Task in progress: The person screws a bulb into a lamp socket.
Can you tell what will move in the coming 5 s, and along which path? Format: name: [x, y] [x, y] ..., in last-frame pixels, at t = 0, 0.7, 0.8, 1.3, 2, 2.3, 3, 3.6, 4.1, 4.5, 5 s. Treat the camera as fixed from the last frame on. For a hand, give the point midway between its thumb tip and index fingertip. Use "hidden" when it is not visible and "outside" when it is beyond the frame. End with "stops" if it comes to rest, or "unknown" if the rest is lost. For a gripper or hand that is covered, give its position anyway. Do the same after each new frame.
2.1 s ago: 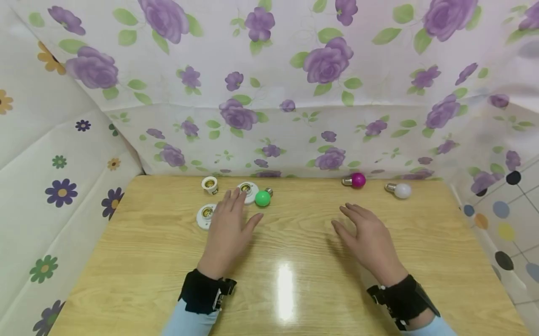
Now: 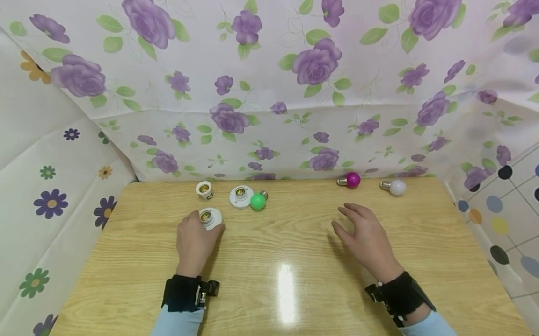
white round lamp socket: [209, 219] [241, 213] [246, 213] [257, 216] [260, 216] [259, 217] [258, 217] [260, 216] [265, 217] [271, 214] [277, 214]
white light bulb: [395, 188] [395, 188] [395, 188] [390, 185] [388, 184] [389, 186] [390, 193] [380, 195] [362, 191] [344, 191] [315, 196]
left hand: [210, 219] [241, 212] [245, 212] [255, 213] [258, 214] [258, 214] [257, 214] [258, 212] [264, 213] [270, 211] [276, 212]
right hand: [332, 216] [358, 196] [362, 193] [377, 183] [379, 184] [379, 188] [383, 193] [374, 193] [355, 192] [336, 191] [310, 196]

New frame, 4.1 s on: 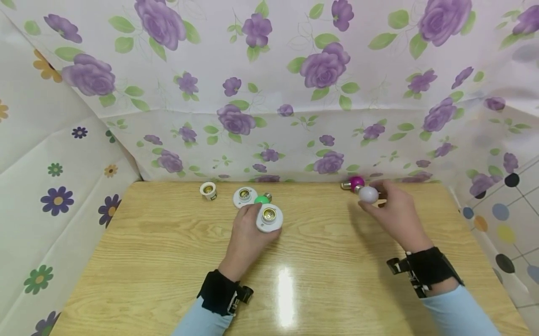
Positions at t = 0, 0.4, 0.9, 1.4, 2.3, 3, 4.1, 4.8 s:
white round lamp socket: [269, 218] [276, 216] [282, 216] [287, 219] [289, 222] stops
white light bulb: [368, 194] [350, 194] [321, 198] [299, 208] [296, 212] stops
left hand: [268, 215] [275, 213] [280, 214] [286, 218] [293, 218] stops
right hand: [360, 195] [341, 194] [316, 198] [294, 207] [290, 209] stops

